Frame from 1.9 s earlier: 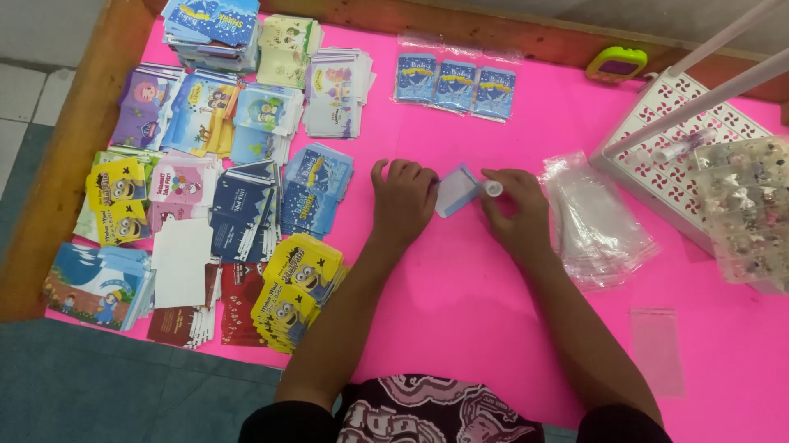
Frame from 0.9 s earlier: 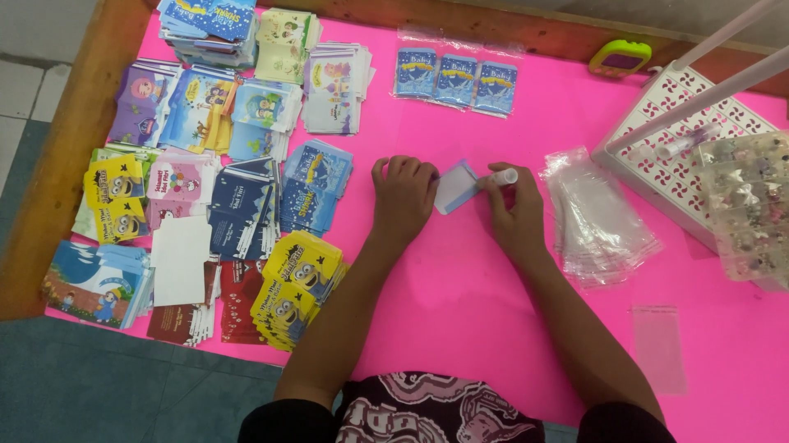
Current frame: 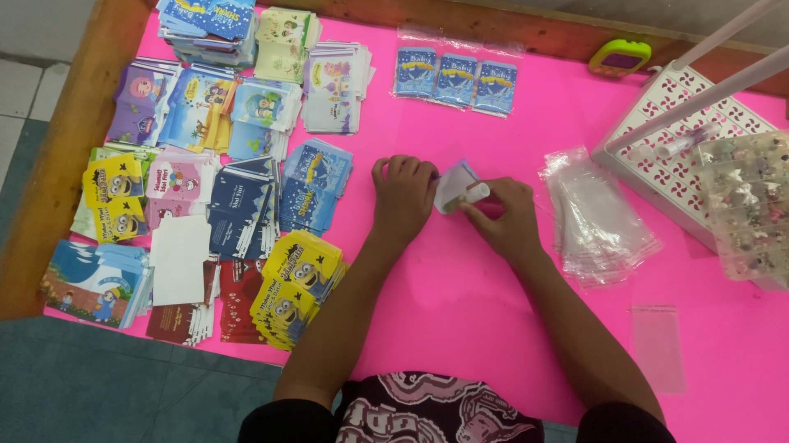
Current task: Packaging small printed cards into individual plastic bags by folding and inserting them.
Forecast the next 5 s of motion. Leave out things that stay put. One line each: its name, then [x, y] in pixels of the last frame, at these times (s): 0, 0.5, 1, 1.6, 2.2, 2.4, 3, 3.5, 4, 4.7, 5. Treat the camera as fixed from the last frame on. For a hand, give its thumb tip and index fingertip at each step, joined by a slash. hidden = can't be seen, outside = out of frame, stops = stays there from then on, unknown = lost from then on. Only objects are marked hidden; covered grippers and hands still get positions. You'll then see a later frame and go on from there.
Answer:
small glue bottle: [469, 197] [490, 183] [463, 204] [497, 182] [462, 206] [492, 184] [488, 190] [492, 188] [489, 188] [544, 145] [536, 153]
left hand: [435, 179]/[433, 176] [434, 179]/[433, 176] [434, 180]/[433, 176] [434, 179]/[433, 176] [435, 180]/[433, 176] [434, 179]/[433, 177] [432, 181]/[435, 178] [434, 183]/[435, 177] [433, 182]/[435, 177] [466, 198]/[460, 192] [457, 206]/[460, 189]
right hand: [457, 208]/[469, 192] [479, 183]/[482, 167] [453, 216]/[457, 197] [482, 181]/[493, 167] [449, 214]/[460, 198] [478, 185]/[494, 179] [476, 191]/[480, 186] [479, 191]/[481, 178] [475, 193]/[482, 181] [533, 153]/[556, 146] [520, 160]/[544, 136]

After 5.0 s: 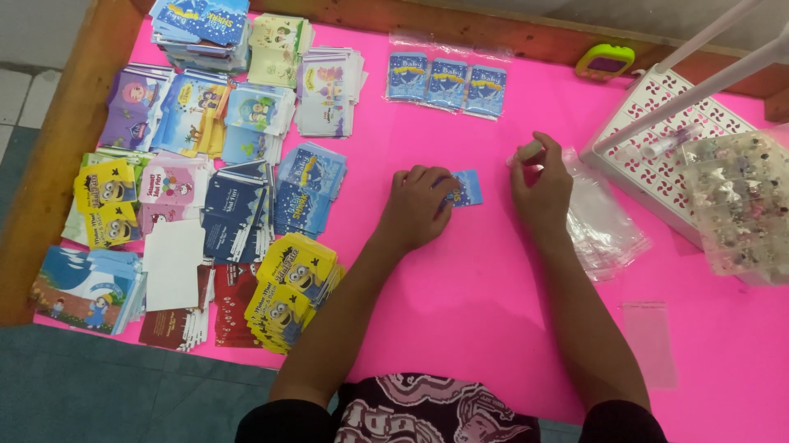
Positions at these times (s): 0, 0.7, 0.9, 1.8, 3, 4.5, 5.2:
blue Baby Shark paper envelope: [457, 190] [460, 193] [460, 194] [458, 189] [469, 182] [455, 173] [460, 173]
left hand: [451, 206]/[454, 189] [448, 200]/[454, 184] [449, 199]/[455, 184] [453, 205]/[453, 199] [460, 189]/[455, 190] [448, 178]/[444, 187] [460, 178]/[466, 171]
right hand: [511, 160]/[534, 136] [472, 190]/[467, 175] [460, 200]/[460, 179] [465, 205]/[478, 179] [485, 199]/[503, 161] [571, 195]/[576, 193] [457, 206]/[472, 187]

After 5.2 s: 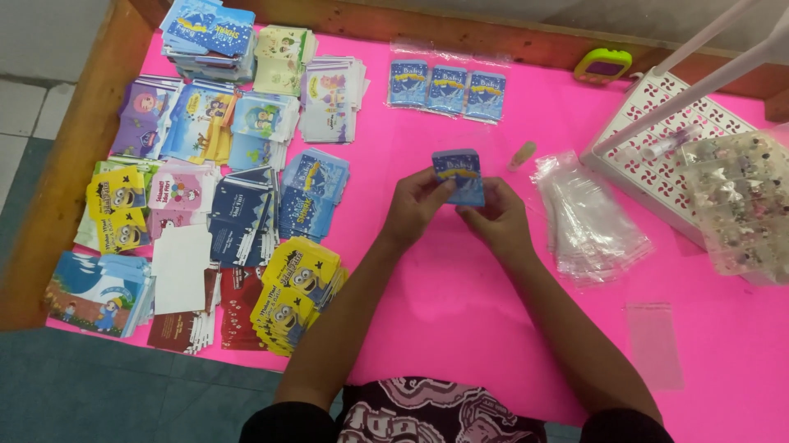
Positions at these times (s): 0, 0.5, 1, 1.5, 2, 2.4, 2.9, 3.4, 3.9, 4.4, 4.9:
blue Baby Shark paper envelope: [459, 177] [474, 191] [459, 197] [453, 210] [452, 226] [468, 208] [502, 173] [485, 180] [481, 193] [466, 219] [459, 189]
clear plastic bag: hidden hidden [465, 157] [459, 173] [454, 183] [460, 188] [471, 217] [467, 223] [466, 223] [465, 215] [461, 178]
left hand: [458, 182]/[464, 176] [466, 196]/[465, 195] [444, 174]/[435, 147] [449, 180]/[452, 172] [458, 186]/[446, 162] [453, 180]/[463, 176] [477, 201]/[487, 195] [471, 197]/[478, 199] [475, 200]/[476, 214] [472, 190]/[478, 186] [445, 173]/[449, 170]
right hand: [457, 210]/[471, 191] [482, 193]/[485, 186] [472, 202]/[475, 198] [463, 214]/[468, 210] [455, 228]/[461, 221] [475, 210]/[482, 209] [512, 178]/[512, 186] [486, 188]/[495, 191] [486, 191]/[500, 165] [467, 201]/[475, 193] [477, 194]/[482, 180]

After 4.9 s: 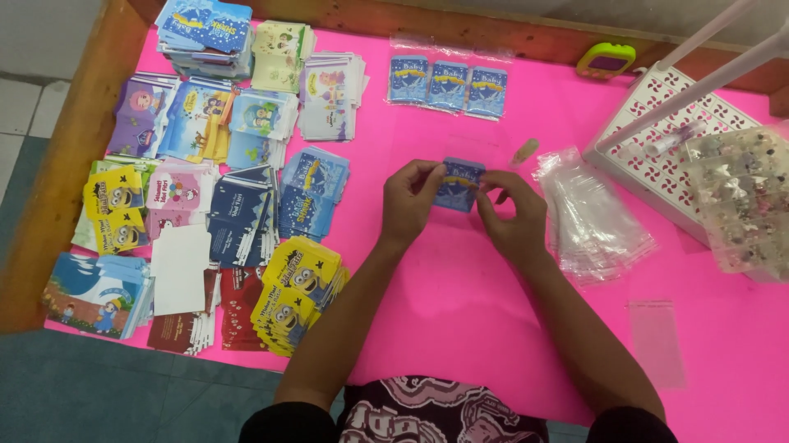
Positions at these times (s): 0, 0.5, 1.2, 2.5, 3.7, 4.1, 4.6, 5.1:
blue Baby Shark paper envelope: [459, 186] [521, 89] [480, 94] stops
clear plastic bag: [461, 175] [527, 75] [483, 85] stops
blue Baby Shark paper envelope: [312, 193] [312, 193] [312, 193] [312, 193] [455, 207] [457, 166] [441, 168] [461, 172]
left hand: [445, 170]/[449, 167] [449, 177]/[459, 179] [453, 176]/[459, 186] [364, 163]/[347, 155] [448, 188]/[441, 168] [466, 207]/[457, 176] [436, 188]/[444, 182] [441, 199]/[438, 196]
right hand: [477, 191]/[482, 177] [538, 83]/[535, 78] [491, 109]/[486, 90] [471, 191]/[461, 184] [483, 194]/[489, 176] [487, 191]/[478, 162] [469, 192]/[465, 189] [461, 205]/[459, 197]

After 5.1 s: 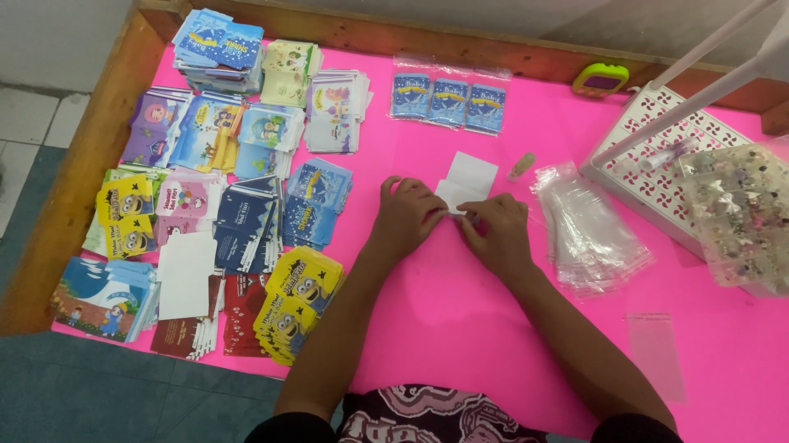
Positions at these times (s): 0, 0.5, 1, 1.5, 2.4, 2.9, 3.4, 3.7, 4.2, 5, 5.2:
left hand: [445, 212]/[442, 209] [443, 211]/[441, 202] [433, 207]/[442, 205] [459, 216]/[443, 201] [448, 226]/[460, 213] [443, 212]/[449, 206] [447, 221]/[441, 199] [440, 223]/[444, 189] [450, 224]/[442, 218] [448, 222]/[439, 220] [446, 223]/[443, 207]
right hand: [464, 218]/[463, 210] [461, 213]/[464, 207] [475, 225]/[465, 204] [478, 226]/[465, 201] [482, 224]/[464, 198] [465, 221]/[463, 215] [461, 218]/[467, 206] [471, 219]/[466, 204] [464, 219]/[466, 217] [466, 217]/[467, 211] [472, 219]/[469, 212]

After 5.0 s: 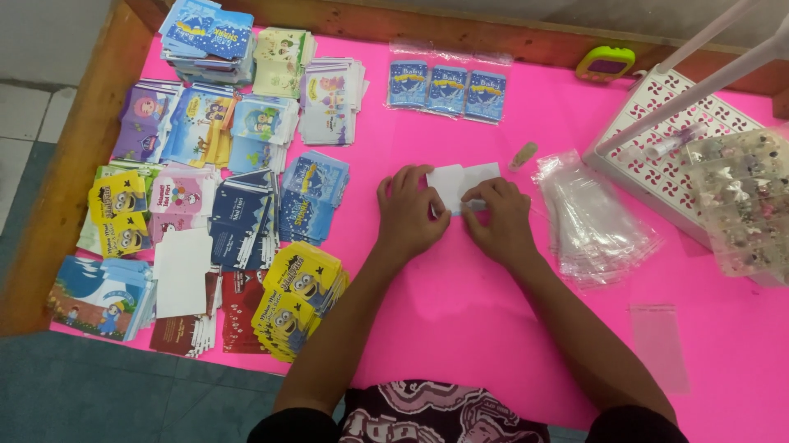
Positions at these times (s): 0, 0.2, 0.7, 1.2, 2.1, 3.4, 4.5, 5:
left hand: [446, 214]/[438, 213] [445, 215]/[441, 199] [421, 200]/[421, 195] [437, 205]/[436, 199] [438, 212]/[430, 175] [438, 214]/[431, 179] [437, 204]/[436, 194] [438, 205]/[437, 194]
right hand: [465, 208]/[466, 203] [472, 210]/[468, 203] [473, 210]/[470, 204] [473, 209]/[469, 203] [472, 210]/[468, 205] [483, 201]/[496, 165] [454, 216]/[447, 198] [458, 214]/[448, 198]

